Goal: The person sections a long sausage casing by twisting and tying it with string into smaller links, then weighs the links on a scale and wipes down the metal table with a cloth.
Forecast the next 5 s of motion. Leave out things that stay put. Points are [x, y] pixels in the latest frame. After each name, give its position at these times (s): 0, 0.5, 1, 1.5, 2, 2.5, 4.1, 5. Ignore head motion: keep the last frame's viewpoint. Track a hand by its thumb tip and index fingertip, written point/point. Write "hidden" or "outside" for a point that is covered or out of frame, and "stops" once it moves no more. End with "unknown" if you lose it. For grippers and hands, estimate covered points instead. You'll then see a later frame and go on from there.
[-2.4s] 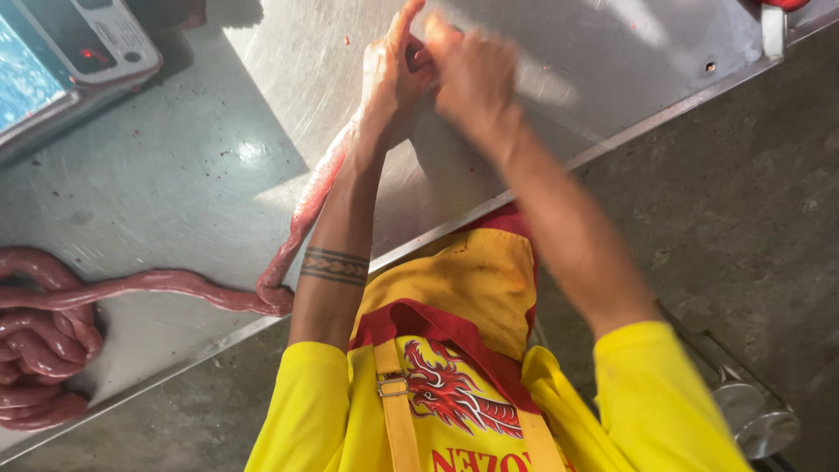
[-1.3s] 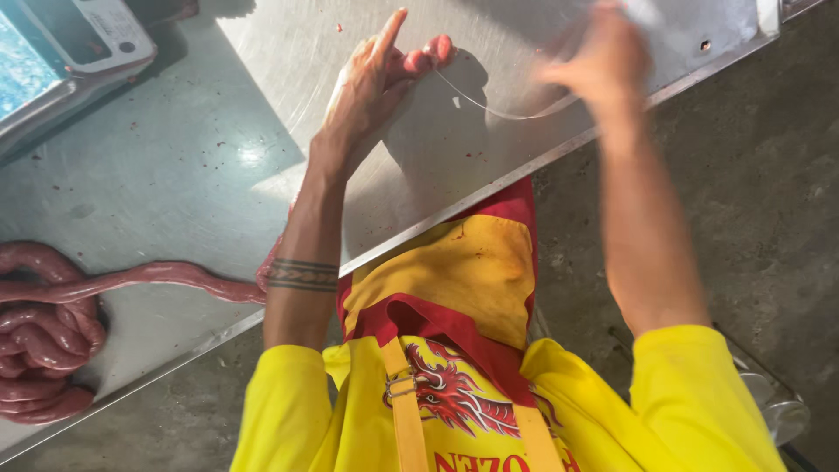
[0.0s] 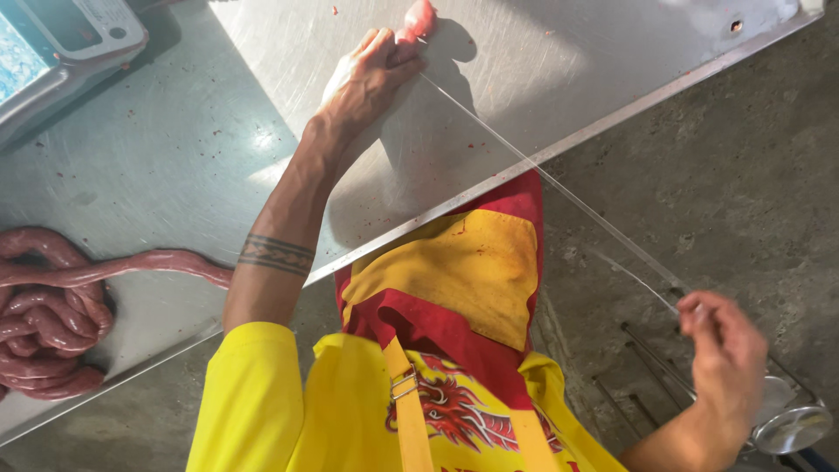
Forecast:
long stuffed sausage casing: [409, 35] [400, 42] [376, 50] [385, 49] [366, 72] [372, 81] [355, 82] [341, 69]
white tying string: [551, 180] [617, 69] [455, 153] [549, 145] [479, 156] [506, 184] [459, 177] [496, 63]
left hand: [403, 73]/[421, 62] [386, 97]/[405, 35] [378, 71]/[363, 53] [389, 93]/[398, 70] [359, 86]/[353, 63] [379, 120]/[391, 109] [352, 110]/[335, 79] [350, 83]/[289, 20]
right hand: [689, 318]/[679, 316] [772, 107]/[800, 89] [533, 258]/[527, 222] [718, 229]/[739, 212] [409, 196]/[394, 128] [644, 285]/[637, 274] [442, 27]/outside [563, 35]/outside

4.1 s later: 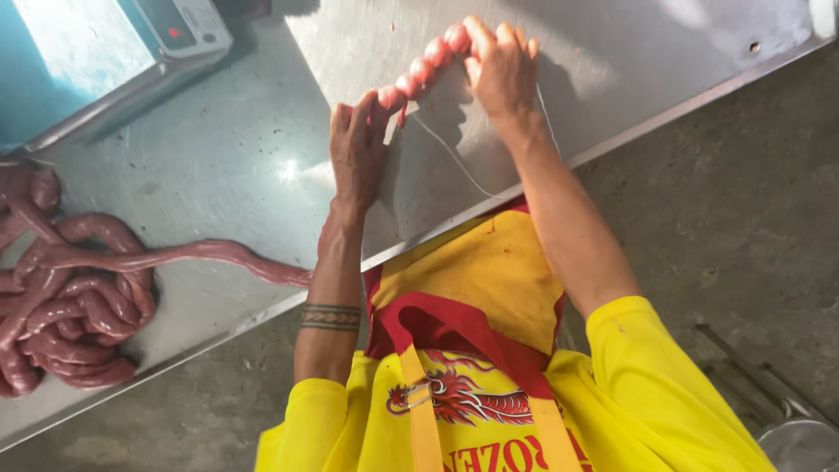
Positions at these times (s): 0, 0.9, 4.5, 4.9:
long stuffed sausage casing: [392, 97] [381, 85] [390, 70] [393, 86]
white tying string: [478, 186] [515, 92] [576, 58] [533, 88]
left hand: [386, 122]/[375, 93] [388, 98]/[343, 42] [447, 69]/[445, 48] outside
right hand: [469, 57]/[469, 19] [574, 73]/[613, 19] outside [564, 56]/[577, 15]

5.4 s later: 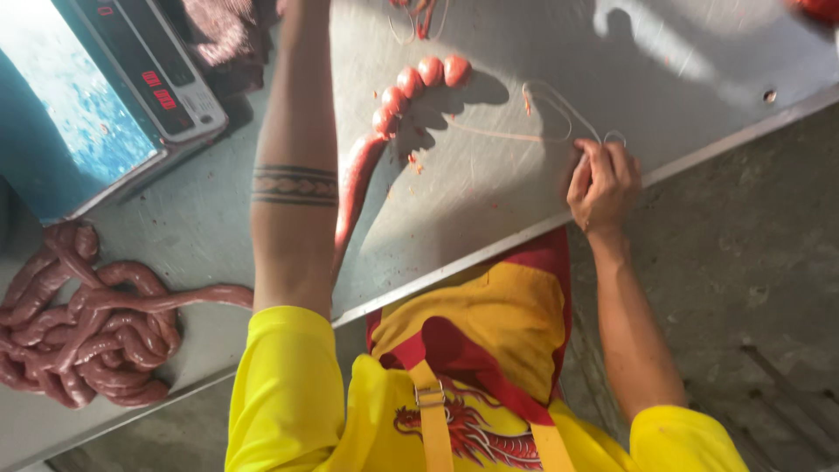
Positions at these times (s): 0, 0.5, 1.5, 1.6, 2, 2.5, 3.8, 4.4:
long stuffed sausage casing: [364, 155] [373, 146] [357, 148] [349, 137] [363, 141] [375, 151] [378, 176] [349, 167]
white tying string: [551, 138] [551, 131] [555, 180] [379, 225] [559, 249] [522, 155] [477, 232] [514, 240]
left hand: [380, 34]/[371, 2] [391, 122]/[367, 86] [377, 156]/[334, 117] [365, 148]/[352, 132] [370, 163]/[391, 145] [377, 170]/[377, 168] [392, 181]/[355, 146] [376, 189]/[354, 135]
right hand: [586, 158]/[578, 145] [594, 167]/[596, 148] [401, 143]/[379, 102] [432, 261]/[412, 204] [686, 348]/[671, 333] [565, 108]/[620, 61] [409, 256]/[382, 215] [718, 288]/[759, 259]

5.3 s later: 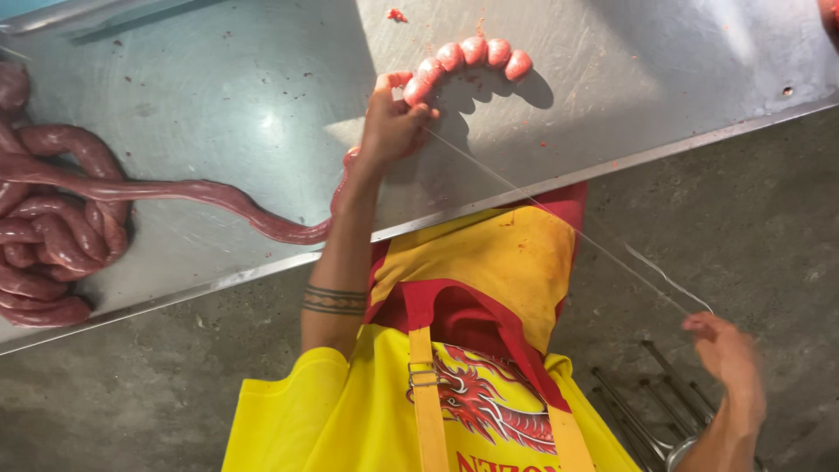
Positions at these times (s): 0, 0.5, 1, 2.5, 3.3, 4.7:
long stuffed sausage casing: [417, 90] [406, 123] [415, 141] [420, 74] [393, 62] [375, 75]
white tying string: [557, 219] [527, 176] [675, 83] stops
left hand: [424, 107]/[411, 80] [395, 113]/[376, 69] [349, 238]/[315, 204] [379, 176]/[360, 151] [332, 158]/[305, 152] [298, 201]/[284, 193]
right hand: [699, 340]/[680, 316] [599, 168]/[614, 145] [555, 47]/[571, 23] [730, 183]/[740, 166] [480, 13]/outside [275, 217]/[256, 178]

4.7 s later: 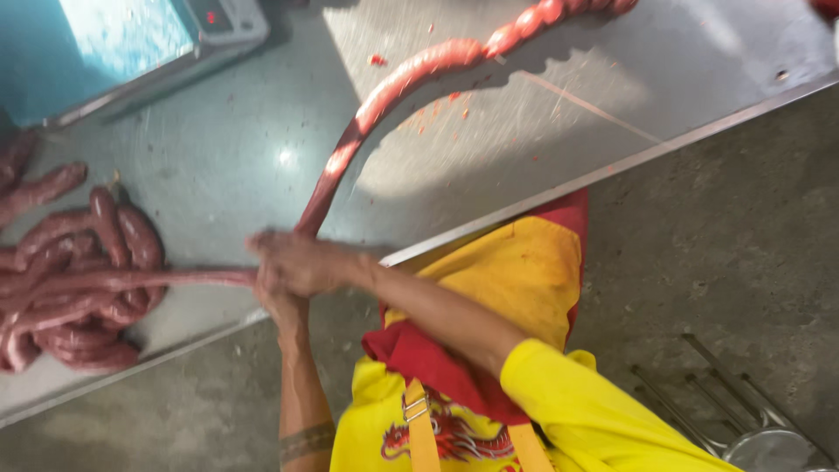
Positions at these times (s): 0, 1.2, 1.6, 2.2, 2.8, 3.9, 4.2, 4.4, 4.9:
long stuffed sausage casing: [354, 134] [352, 133] [360, 156] [352, 145] [331, 174] [404, 98] [398, 83] stops
white tying string: [583, 104] [590, 208] [601, 109] [545, 221] [546, 108] [541, 98] [531, 201] [529, 218] [572, 172]
left hand: [292, 259]/[278, 253] [461, 94]/[477, 71] [468, 95]/[465, 43] [456, 67]/[468, 43] [429, 92]/[418, 31] [405, 113]/[388, 53] [396, 94]/[384, 73] [399, 94]/[389, 78] [392, 140]/[401, 97]
right hand: [270, 278]/[250, 243] [743, 334]/[737, 322] [659, 79]/[695, 54] [671, 387]/[662, 376] [577, 50]/[603, 26] [620, 63]/[643, 48] [436, 220]/[438, 161] [654, 348]/[644, 335] [761, 255]/[794, 236]

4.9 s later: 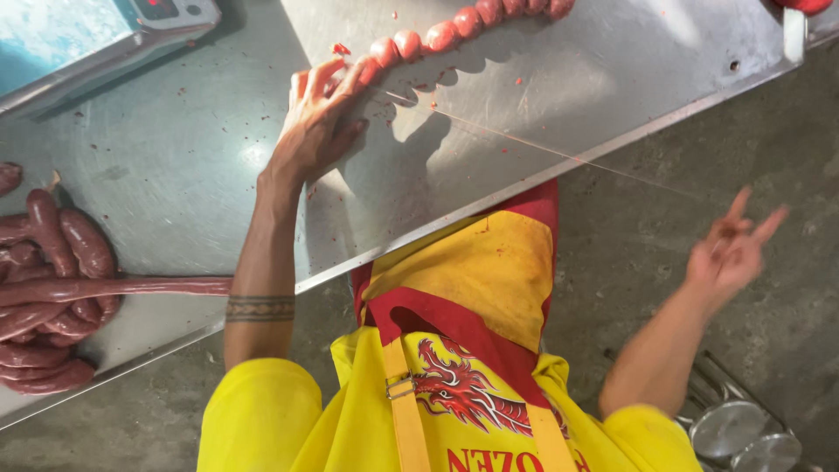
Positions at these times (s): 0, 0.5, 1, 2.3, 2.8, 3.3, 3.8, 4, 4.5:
long stuffed sausage casing: [367, 66] [336, 85] [352, 96] [336, 96] [329, 106] [331, 121] [343, 123] [322, 113] [325, 110]
white tying string: [551, 151] [473, 182] [573, 307] [552, 131] [482, 160] [490, 207] [605, 115] [462, 195] [506, 166]
left hand: [360, 124]/[365, 77] [338, 97]/[318, 74] [350, 131]/[365, 112] [336, 166]/[321, 124] [326, 142]/[288, 121] [330, 158]/[336, 148] [330, 166]/[329, 161] [311, 150]/[311, 150] [309, 168]/[312, 162]
right hand: [734, 228]/[766, 208] [406, 218]/[390, 167] [688, 302]/[696, 295] [742, 176]/[781, 157] [350, 206]/[305, 149] [704, 312]/[701, 303] [410, 29]/outside [397, 243]/[363, 188] [717, 202]/[733, 186]

